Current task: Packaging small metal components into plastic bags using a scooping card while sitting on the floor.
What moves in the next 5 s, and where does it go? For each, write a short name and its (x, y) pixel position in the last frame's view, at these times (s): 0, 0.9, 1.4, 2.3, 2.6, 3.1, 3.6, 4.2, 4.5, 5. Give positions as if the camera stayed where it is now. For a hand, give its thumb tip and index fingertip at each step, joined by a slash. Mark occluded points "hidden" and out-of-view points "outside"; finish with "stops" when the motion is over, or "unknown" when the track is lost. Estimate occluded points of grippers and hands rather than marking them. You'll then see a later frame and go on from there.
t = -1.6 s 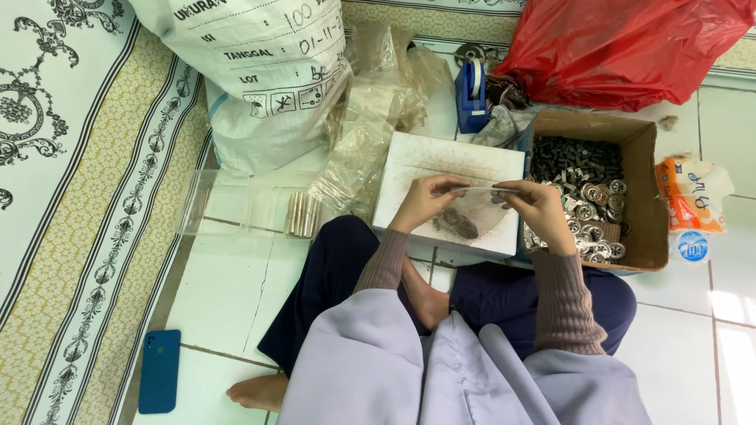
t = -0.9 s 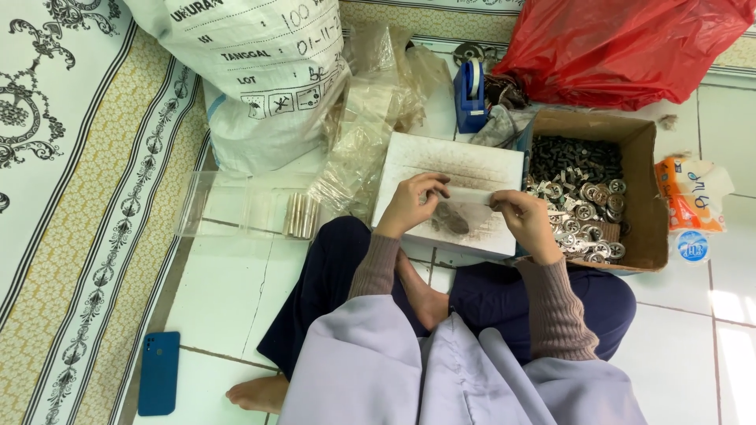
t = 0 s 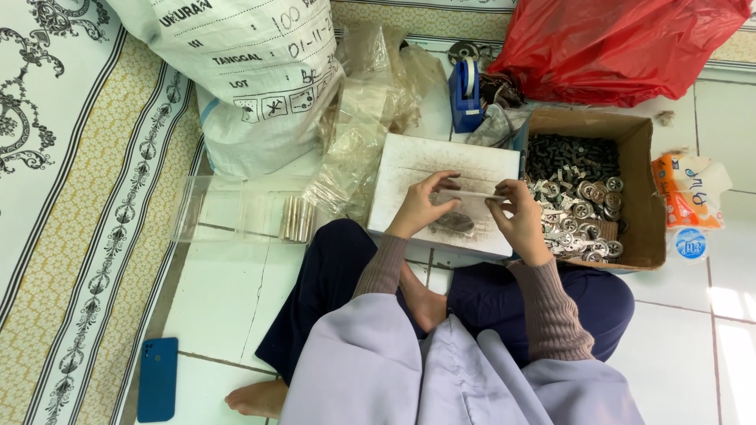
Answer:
small clear plastic bag of metal parts: (465, 211) (461, 214) (458, 213) (465, 212) (464, 211) (475, 210) (461, 209) (475, 198) (476, 205) (473, 208)
left hand: (458, 200)/(459, 175) (447, 203)/(452, 196) (440, 199)/(450, 198) (455, 199)/(454, 196) (458, 200)/(457, 198) (466, 199)/(465, 195) (445, 175)/(463, 173) (465, 189)/(463, 168) (469, 204)/(464, 163) (462, 192)/(481, 204)
right hand: (491, 200)/(498, 187) (484, 209)/(486, 199) (488, 207)/(479, 211) (490, 208)/(476, 213) (473, 211)/(473, 195) (485, 196)/(486, 195) (496, 196)/(483, 196) (500, 214)/(478, 169) (490, 197)/(488, 185) (507, 189)/(500, 188)

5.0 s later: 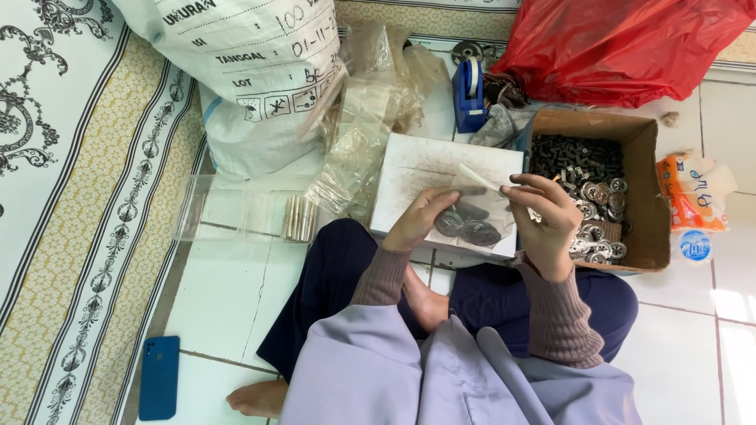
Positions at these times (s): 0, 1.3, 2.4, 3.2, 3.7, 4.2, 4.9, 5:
small clear plastic bag of metal parts: (476, 209) (465, 206) (474, 210) (468, 198) (428, 177) (430, 173) stops
left hand: (465, 193)/(485, 205) (459, 192)/(464, 193) (459, 194)/(452, 177) (472, 201)/(465, 192) (420, 165)/(419, 172) (427, 172)/(421, 176) stops
right hand: (510, 190)/(504, 189) (493, 199)/(476, 199) (490, 199)/(489, 198) (482, 196)/(480, 192) (477, 165)/(483, 154) (480, 104)/(486, 106) stops

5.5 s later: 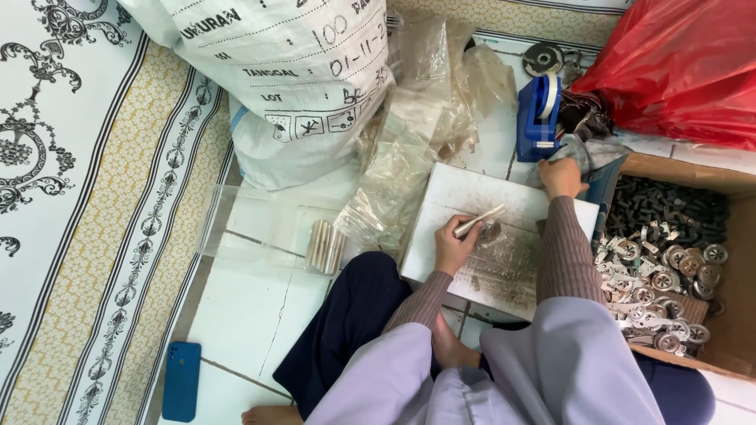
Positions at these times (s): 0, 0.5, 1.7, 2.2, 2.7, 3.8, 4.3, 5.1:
small clear plastic bag of metal parts: (484, 226) (485, 225) (503, 332) (511, 338) (517, 340) (518, 346) (502, 358) (332, 295)
left hand: (483, 223)/(475, 223) (483, 222)/(475, 221) (505, 315)/(497, 321) (507, 333)/(500, 343) (514, 335)/(511, 340) (504, 331)/(493, 342) (505, 359)/(496, 351) (325, 304)/(315, 303)
right hand: (543, 163)/(544, 171) (552, 160)/(554, 160) (522, 327)/(519, 321) (520, 331)/(517, 326) (527, 329)/(522, 330) (537, 345)/(540, 344) (512, 352)/(512, 347) (347, 287)/(342, 279)

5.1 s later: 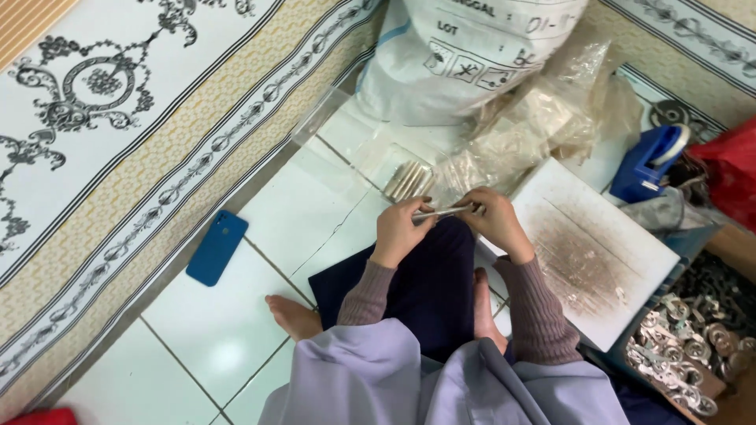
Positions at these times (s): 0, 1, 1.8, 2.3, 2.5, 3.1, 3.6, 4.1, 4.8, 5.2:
small clear plastic bag of metal parts: (444, 214) (393, 174) (402, 176) (404, 175) (405, 174) hidden hidden hidden hidden hidden
left hand: (438, 218)/(429, 213) (397, 162)/(388, 162) (399, 163)/(395, 165) (404, 167)/(403, 163) (402, 168)/(400, 157) (452, 175)/(441, 149) (638, 251)/(638, 213) (703, 359)/(722, 337) (640, 335)/(651, 329) (648, 336)/(649, 335)
right hand: (458, 214)/(457, 205) (428, 161)/(420, 146) (423, 186)/(422, 161) (428, 183)/(415, 157) (424, 183)/(416, 156) (466, 175)/(483, 146) (665, 272)/(701, 253) (719, 351)/(736, 347) (661, 348)/(687, 345) (669, 349)/(684, 347)

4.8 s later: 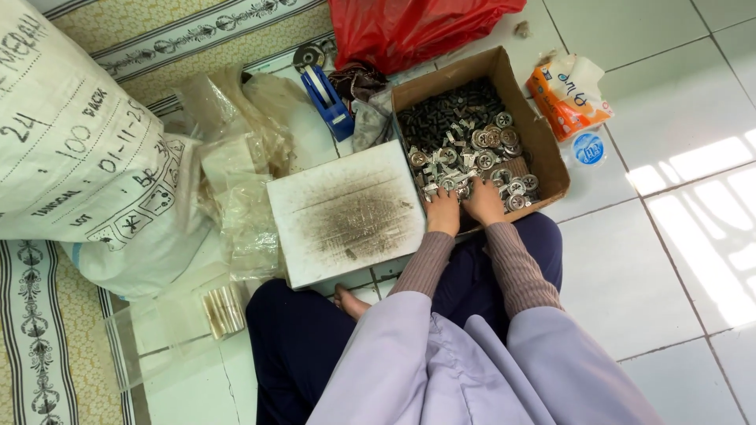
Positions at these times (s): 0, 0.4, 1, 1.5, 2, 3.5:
left hand: (450, 206)/(450, 195) (451, 204)/(451, 202) (457, 217)/(455, 208) (448, 206)/(449, 196) (449, 200)/(453, 190) (456, 191)/(455, 189)
right hand: (463, 201)/(473, 179) (461, 201)/(469, 186) (460, 199)/(468, 187) (481, 183)/(490, 173) (463, 194)/(464, 188) (466, 179)/(461, 177)

